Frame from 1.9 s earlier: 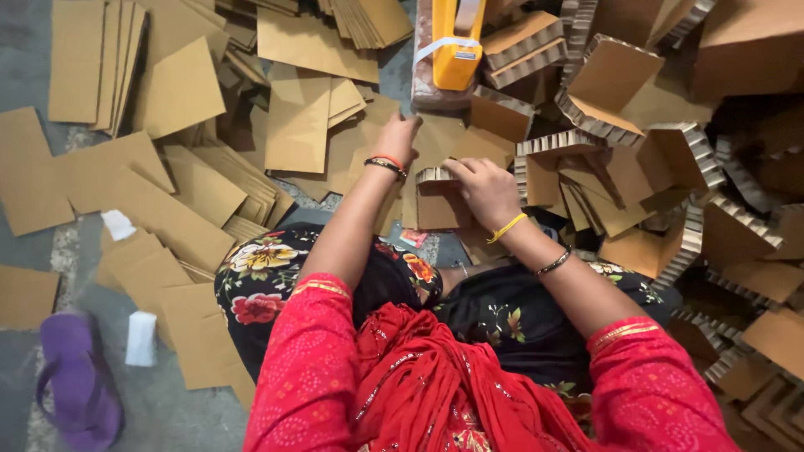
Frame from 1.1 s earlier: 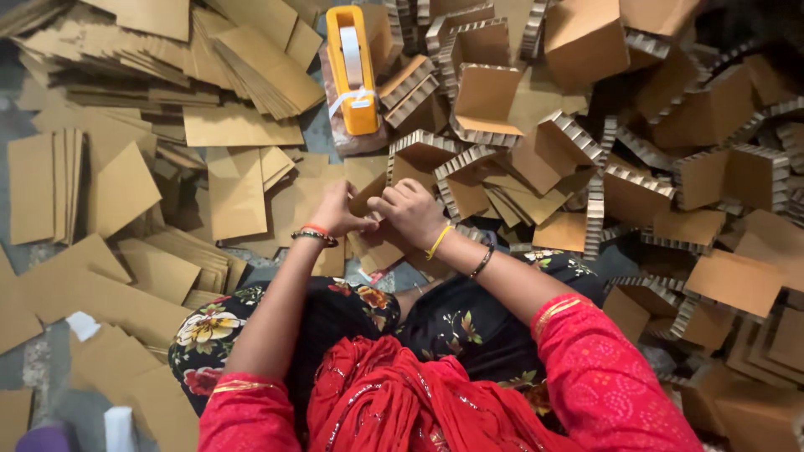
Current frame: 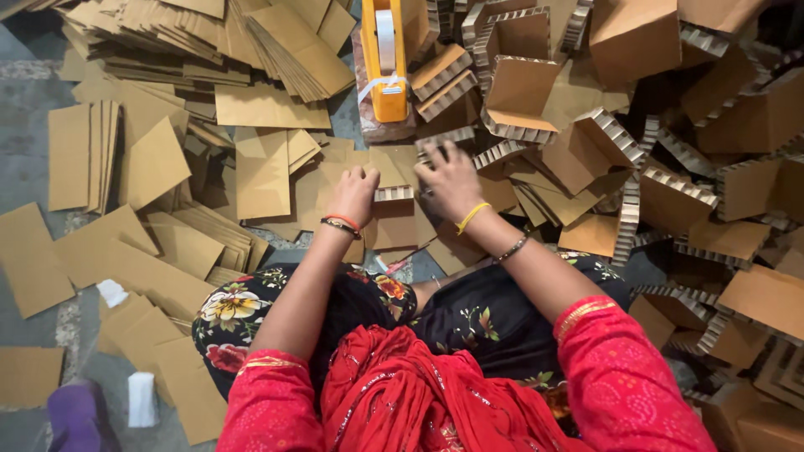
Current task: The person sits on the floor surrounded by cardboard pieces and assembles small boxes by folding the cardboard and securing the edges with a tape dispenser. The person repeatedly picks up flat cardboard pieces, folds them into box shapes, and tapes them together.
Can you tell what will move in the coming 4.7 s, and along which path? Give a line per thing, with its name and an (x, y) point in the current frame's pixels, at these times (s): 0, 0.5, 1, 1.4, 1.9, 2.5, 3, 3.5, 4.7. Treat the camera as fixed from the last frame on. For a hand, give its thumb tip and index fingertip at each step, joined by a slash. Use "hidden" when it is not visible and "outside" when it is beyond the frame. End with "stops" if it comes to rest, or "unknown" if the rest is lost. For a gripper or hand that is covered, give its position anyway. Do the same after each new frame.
flat cardboard sheet: hidden hidden hidden (588, 145) (659, 66) (631, 131) (492, 136) (418, 210) (395, 228)
honeycomb cardboard corner piece: (446, 146) (674, 32) (576, 76) stops
left hand: (366, 192)/(373, 181) (383, 198)/(395, 178) (383, 198)/(394, 178) (384, 196)/(395, 177) (375, 192)/(384, 174) (376, 194)/(388, 173) (379, 193)/(388, 175) (391, 191)/(391, 182) (379, 219)/(389, 178)
right hand: (424, 193)/(423, 170) (679, 77)/(711, 57) (594, 133)/(597, 131) (604, 153)/(606, 145) (672, 104)/(690, 108) (670, 126)/(689, 112) (527, 159)/(524, 128) (429, 209)/(428, 194) (393, 203)/(400, 166)

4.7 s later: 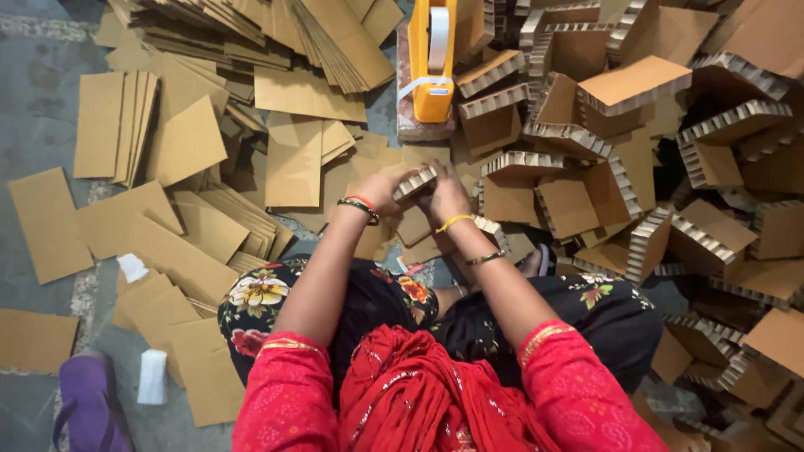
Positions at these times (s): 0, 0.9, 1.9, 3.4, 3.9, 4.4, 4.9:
honeycomb cardboard corner piece: (416, 196) (436, 175) (424, 176) (431, 165) (438, 172) (494, 225) (463, 182)
flat cardboard sheet: (418, 222) (432, 210) (423, 188) (431, 176) (437, 183) (509, 223) (450, 174)
honeycomb cardboard corner piece: (490, 73) (490, 73) (509, 74) (495, 59) stops
left hand: (403, 212)/(417, 171) (434, 193)/(431, 167) (415, 174)/(414, 161) (425, 167)/(425, 151) (431, 172)/(431, 152) (465, 214)/(497, 208) (438, 187)/(435, 125)
right hand: (418, 197)/(430, 160) (432, 193)/(435, 143) (462, 96)/(461, 68) (437, 164)/(466, 139) (445, 115)/(446, 118) (501, 186)/(501, 169) (490, 168)/(489, 153)

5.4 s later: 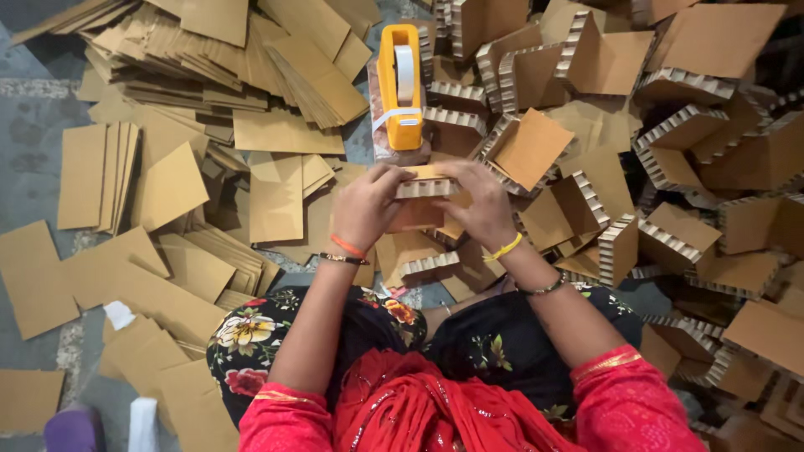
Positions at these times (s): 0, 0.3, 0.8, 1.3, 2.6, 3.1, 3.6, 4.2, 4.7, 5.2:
honeycomb cardboard corner piece: (422, 198) (418, 199) (413, 194) (413, 186) (470, 205) (433, 219) (403, 190) (406, 179) (408, 161) (404, 172)
flat cardboard sheet: (422, 176) (410, 224) (413, 210) (413, 199) (458, 235) (426, 247) (401, 205) hidden hidden hidden
left hand: (400, 200)/(409, 178) (413, 203)/(411, 174) (402, 174)/(400, 160) (403, 164)/(402, 153) (457, 209)/(465, 178) (439, 207)/(434, 174) (380, 191)/(377, 172) (391, 183)/(384, 166) (391, 141)/(393, 141) (379, 171)/(390, 150)
right hand: (435, 202)/(440, 168) (431, 202)/(432, 178) (410, 102)/(419, 104) (413, 167)/(431, 132) (494, 154)/(478, 150) (434, 223)/(446, 183) (412, 117)/(420, 96) (409, 154)/(415, 154) (416, 192)/(424, 183) (408, 152)/(408, 149)

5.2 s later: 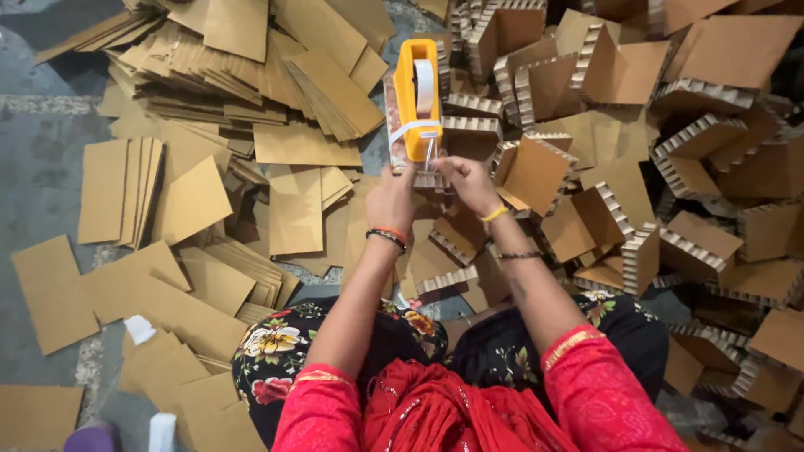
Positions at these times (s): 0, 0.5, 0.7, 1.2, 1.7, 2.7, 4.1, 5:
honeycomb cardboard corner piece: (427, 188) (437, 192) (454, 226) (404, 96) hidden hidden hidden hidden
flat cardboard sheet: hidden (430, 175) (449, 202) (390, 86) hidden hidden hidden hidden
honeycomb cardboard corner piece: (459, 234) (459, 234) (459, 234) (459, 234) (462, 228) (723, 111) (716, 167) (716, 167)
honeycomb cardboard corner piece: (442, 272) (442, 272) (442, 272) (442, 272) (442, 272) (757, 137) hidden hidden
left hand: (402, 187)/(413, 167) (418, 192)/(431, 174) (440, 228)/(457, 210) (414, 250)/(403, 224) (416, 241)/(411, 229) (402, 232)/(384, 206) (393, 214)/(392, 193) (415, 263)/(426, 228)
right hand: (432, 169)/(430, 165) (440, 167)/(435, 163) (468, 201)/(460, 195) (440, 84)/(427, 73) (468, 254)/(452, 213) (673, 155)/(715, 136) (447, 247)/(434, 238) (493, 197)/(474, 175)

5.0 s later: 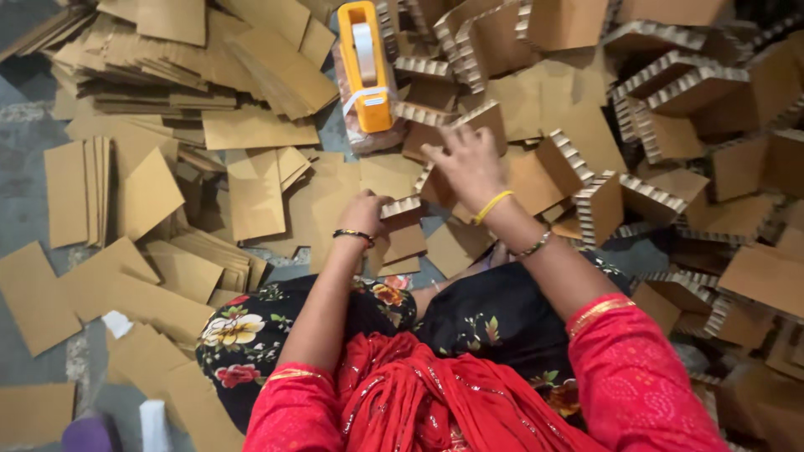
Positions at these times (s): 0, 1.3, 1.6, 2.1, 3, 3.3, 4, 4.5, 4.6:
honeycomb cardboard corner piece: (467, 151) outside outside stops
honeycomb cardboard corner piece: (401, 229) (405, 225) (405, 227) (407, 221) (411, 226) (407, 217) (401, 214) (396, 201) (398, 202)
flat cardboard sheet: hidden (501, 113) (501, 113) (500, 112) (424, 237) (402, 250) (405, 241) (391, 229) (392, 228)
left hand: (384, 241)/(392, 203) (388, 238)/(397, 197) (389, 235)/(398, 198) (389, 225)/(399, 195) (388, 209)/(398, 193) (387, 225)/(401, 200) (402, 218)/(391, 192) (375, 193)/(381, 185) (375, 191)/(382, 184)
right hand: (451, 166)/(429, 144) (554, 17)/outside (517, 116)/(510, 96) (514, 103)/(505, 89) (420, 234)/(430, 206) (412, 224)/(414, 195) (405, 216)/(406, 187) (414, 208)/(411, 181) (413, 208)/(410, 180)

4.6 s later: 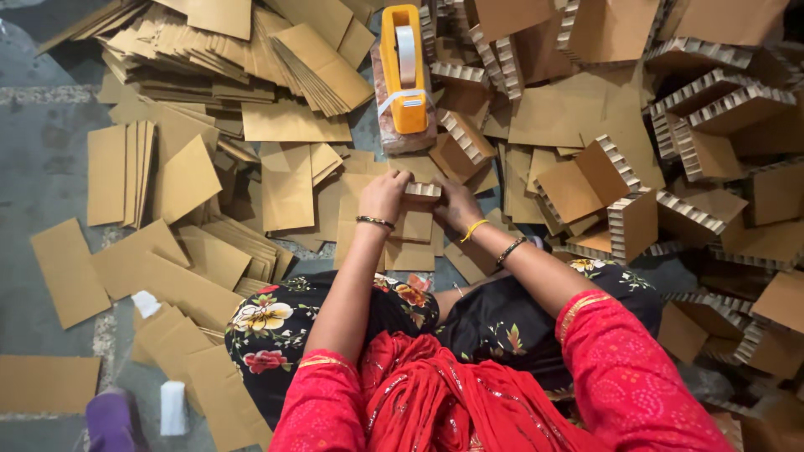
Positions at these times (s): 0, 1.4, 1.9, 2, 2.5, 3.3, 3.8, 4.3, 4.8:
honeycomb cardboard corner piece: (421, 201) (417, 187) (423, 184) (423, 186) (431, 189) (388, 141) (412, 192) (419, 184) (423, 182)
flat cardboard sheet: (415, 225) (404, 208) (409, 207) (409, 206) (419, 205) (402, 148) (409, 217) (415, 205) (406, 206)
left hand: (400, 188)/(408, 182) (403, 174)/(411, 160) (407, 173)/(410, 160) (407, 169)/(411, 161) (410, 177)/(418, 166) (378, 156)/(344, 150) (412, 188)/(397, 161) (398, 173)/(411, 154) (411, 177)/(414, 153)
right hand: (435, 209)/(434, 181) (425, 131)/(428, 148) (419, 179)/(435, 180) (418, 178)/(445, 160) (431, 154)/(431, 154) (402, 171)/(425, 134) (415, 187)/(411, 166) (410, 87)/(422, 95) (423, 178)/(425, 194)

